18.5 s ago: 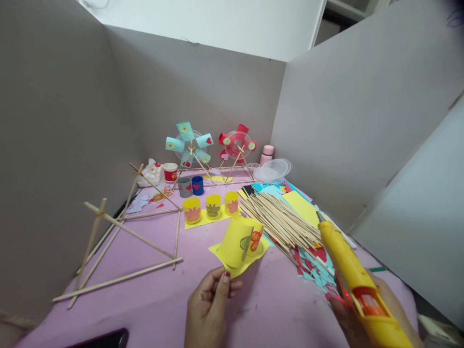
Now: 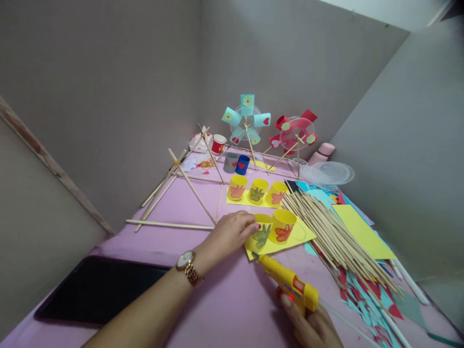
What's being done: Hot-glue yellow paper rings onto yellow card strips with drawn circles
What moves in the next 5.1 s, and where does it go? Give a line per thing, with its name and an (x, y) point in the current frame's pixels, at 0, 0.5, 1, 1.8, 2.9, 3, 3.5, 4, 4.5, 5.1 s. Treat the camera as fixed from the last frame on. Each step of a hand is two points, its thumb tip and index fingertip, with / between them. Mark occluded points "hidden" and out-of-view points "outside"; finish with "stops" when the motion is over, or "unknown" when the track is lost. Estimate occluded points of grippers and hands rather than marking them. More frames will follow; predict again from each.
yellow hot glue gun: (292, 282) (290, 281) (294, 280) (299, 273) (285, 277) (282, 278) (283, 278) (309, 283) (319, 276) (328, 274)
long translucent glue stick: (354, 325) (355, 324) (356, 325) (366, 323) (352, 326) (345, 328) (343, 331) (390, 339) outside outside
left hand: (259, 226)/(256, 235) (261, 229)/(257, 238) (262, 230)/(257, 240) (262, 232)/(258, 240) (260, 231)/(257, 239) (260, 232)/(257, 240) (260, 233)/(257, 240) (263, 236)/(263, 233) (260, 238)/(272, 223) (260, 235)/(272, 217)
right hand: (283, 293)/(276, 292) (280, 295)/(275, 289) (284, 292)/(278, 291) (288, 283)/(281, 286) (277, 290)/(272, 291) (274, 292)/(271, 291) (277, 292)/(274, 287) (298, 292)/(290, 303) (312, 281)/(296, 294) (329, 279)/(306, 290)

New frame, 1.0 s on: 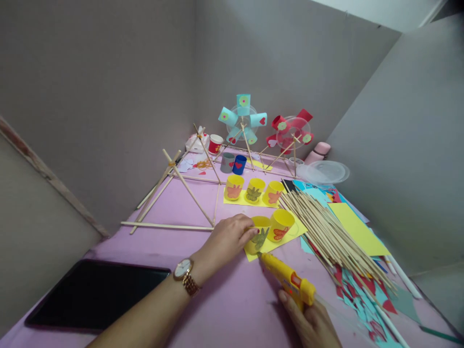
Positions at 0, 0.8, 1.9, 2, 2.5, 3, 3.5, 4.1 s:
yellow hot glue gun: (291, 278) (296, 272) (282, 276) (278, 277) (280, 277) (305, 281) (315, 275) (324, 272)
long translucent glue stick: (352, 322) (361, 319) (347, 323) (341, 325) (339, 328) (384, 334) outside outside
left hand: (258, 230)/(254, 240) (258, 232)/(255, 240) (257, 231)/(254, 239) (257, 232)/(254, 240) (257, 233)/(254, 240) (259, 235)/(259, 233) (257, 237)/(268, 222) (257, 235)/(268, 217)
right hand: (280, 291)/(275, 290) (284, 282)/(278, 285) (273, 290)/(269, 291) (270, 292)/(268, 290) (273, 291)/(271, 286) (295, 291)/(287, 302) (308, 280)/(293, 293) (324, 277)/(302, 288)

